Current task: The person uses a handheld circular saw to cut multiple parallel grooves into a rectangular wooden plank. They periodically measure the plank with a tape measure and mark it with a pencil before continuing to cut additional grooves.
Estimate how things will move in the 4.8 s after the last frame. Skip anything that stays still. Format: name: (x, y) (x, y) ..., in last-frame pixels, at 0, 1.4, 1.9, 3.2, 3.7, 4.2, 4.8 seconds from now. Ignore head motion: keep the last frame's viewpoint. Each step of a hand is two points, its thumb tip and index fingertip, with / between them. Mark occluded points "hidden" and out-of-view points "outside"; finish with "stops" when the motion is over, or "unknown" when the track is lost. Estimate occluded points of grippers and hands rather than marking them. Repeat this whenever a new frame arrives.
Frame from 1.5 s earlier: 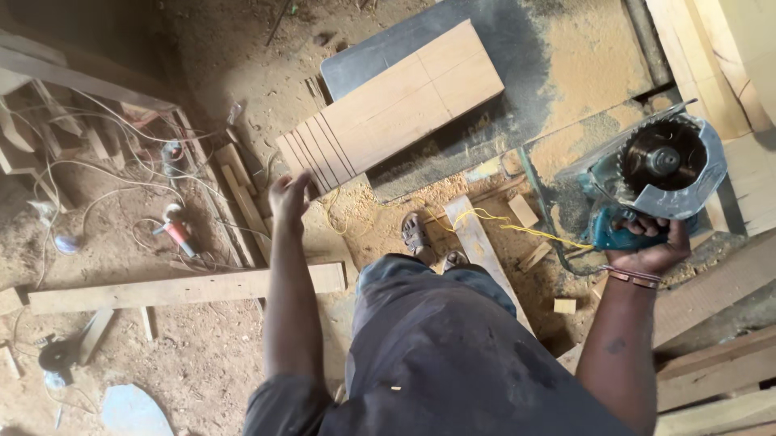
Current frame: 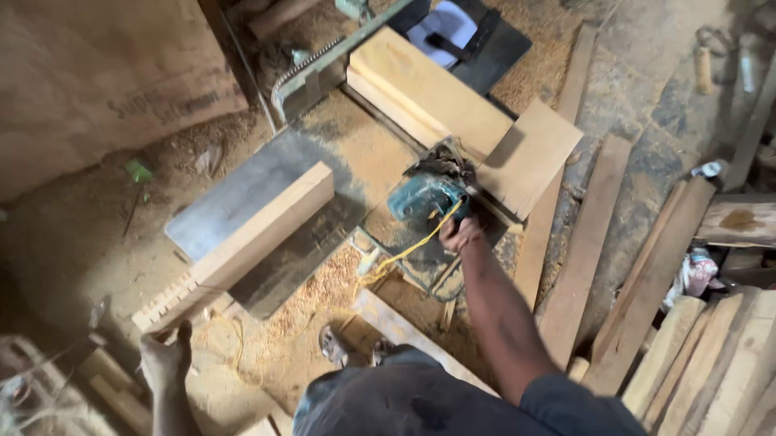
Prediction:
grooved wooden plank: (236, 251) (325, 259) stops
teal handheld circular saw: (434, 194) (478, 215) stops
small tape measure with white blade: hidden hidden hidden (523, 434) (436, 357) (315, 334) (284, 292)
left hand: (189, 321)/(159, 326) (378, 362)/(374, 364) (473, 394)/(471, 398) (438, 390)/(438, 379) (428, 355)/(428, 349) (273, 363)/(279, 371) (228, 331)/(230, 351)
right hand: (462, 200)/(448, 208) (446, 348)/(444, 332) (446, 347)/(443, 339) (529, 431)/(538, 423) (436, 365)/(436, 344) (321, 325)/(326, 320) (316, 268)/(318, 258)

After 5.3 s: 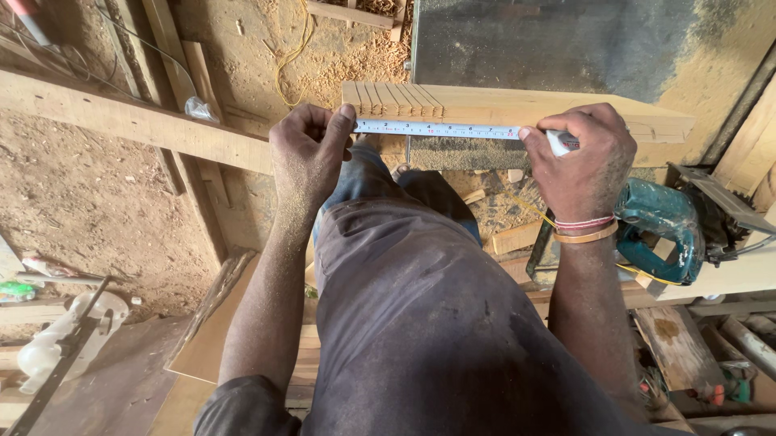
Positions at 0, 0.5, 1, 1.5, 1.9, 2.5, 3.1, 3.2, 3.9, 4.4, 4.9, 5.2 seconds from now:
small tape measure with white blade: (463, 131) (463, 132) (466, 133) (466, 134) (468, 134) (484, 132) (486, 130) (486, 131) (441, 216) (514, 193) (548, 156) (587, 97)
left hand: (346, 106)/(341, 128) (350, 107)/(340, 133) (351, 110)/(339, 137) (352, 111)/(341, 138) (353, 112)/(339, 140) (436, 120)/(404, 60) (423, 115)/(390, 56) (420, 120)/(388, 65) (399, 238)/(369, 201) (495, 208)/(484, 216) (523, 167)/(510, 159) (522, 111)/(502, 101)
right hand: (526, 133)/(545, 128) (526, 133)/(544, 128) (531, 136)/(546, 127) (529, 134)/(548, 133) (531, 135)/(550, 129) (531, 133)/(549, 129) (535, 130)/(556, 126) (535, 129)/(557, 128) (452, 200)/(455, 200) (544, 217)/(555, 193) (636, 140)/(636, 139) (703, 85)/(707, 81)

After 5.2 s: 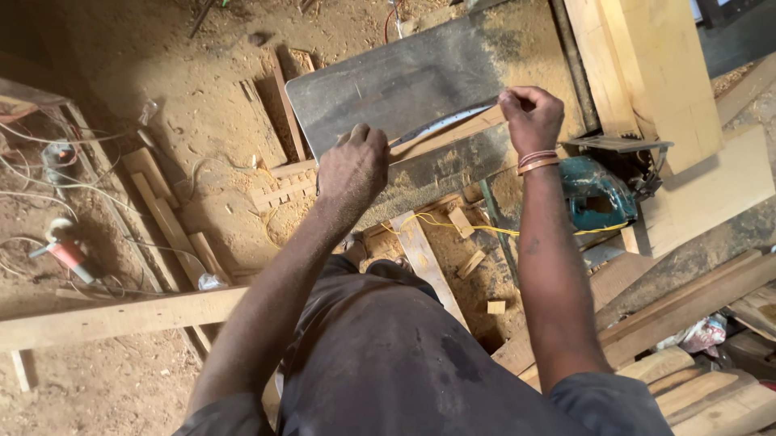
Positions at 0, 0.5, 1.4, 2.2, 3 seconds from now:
grooved wooden plank: (395, 150) (395, 150) (395, 150) (361, 106) (361, 133)
small tape measure with white blade: (430, 127) (413, 137) (462, 243) (475, 305) hidden
left hand: (385, 148)/(372, 147) (397, 156)/(380, 145) (459, 222)/(445, 195) (355, 132)/(338, 91) (379, 189)/(367, 130)
right hand: (504, 94)/(506, 91) (509, 94)/(506, 93) (468, 228)/(452, 218) (458, 295)/(460, 286) (457, 294)/(456, 301)

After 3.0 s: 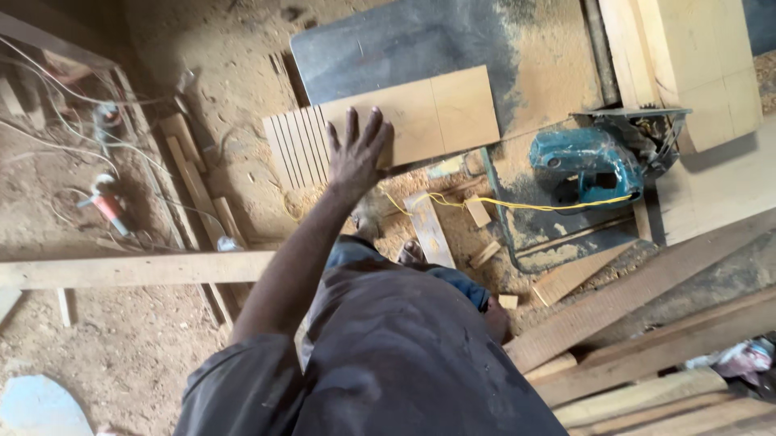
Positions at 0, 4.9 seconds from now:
grooved wooden plank: (382, 126) (335, 160)
teal handheld circular saw: (604, 157) (441, 155)
left hand: (397, 182)/(388, 122) (409, 123)/(407, 119)
right hand: (470, 296)/(469, 303) (486, 141)/(492, 134)

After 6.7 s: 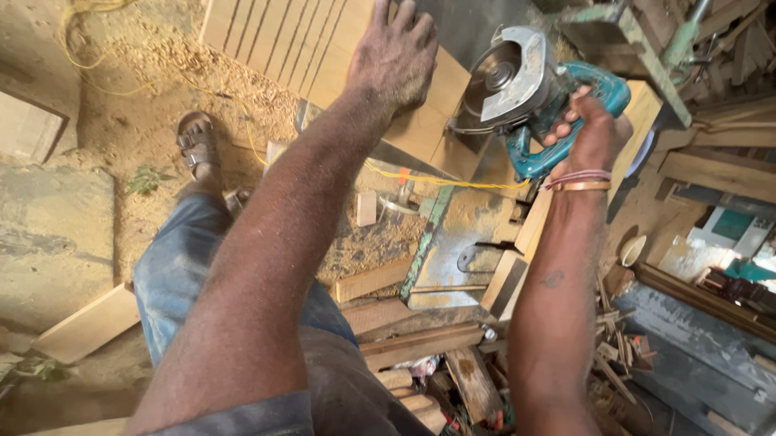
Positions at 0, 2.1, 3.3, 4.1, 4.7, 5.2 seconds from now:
grooved wooden plank: (346, 61) hidden hidden hidden (353, 73) (392, 77)
teal handheld circular saw: (540, 99) (564, 128) (568, 107) (530, 179) (585, 151) (509, 231)
right hand: (580, 100)/(581, 95) (606, 130)/(614, 122) (630, 100)/(626, 103) (567, 174)/(571, 171) (609, 182)/(602, 182) (516, 267)/(510, 269)

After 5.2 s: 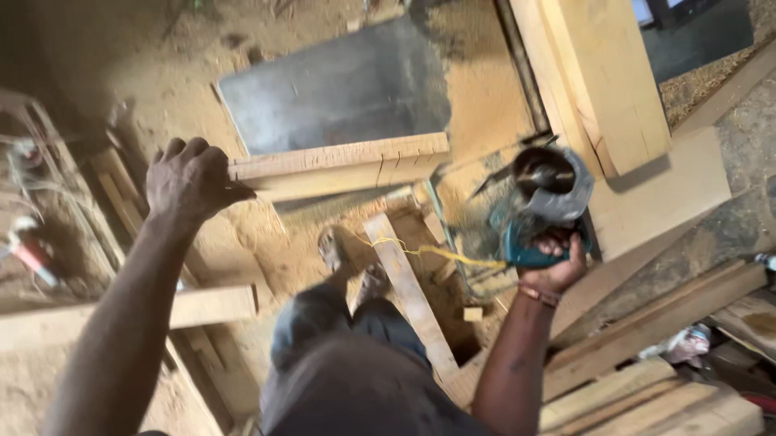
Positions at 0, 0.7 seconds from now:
teal handheld circular saw: (542, 203) (551, 225)
left hand: (252, 201)/(222, 176) (290, 180)/(280, 165)
right hand: (578, 234)/(569, 239) (580, 253)/(570, 263)

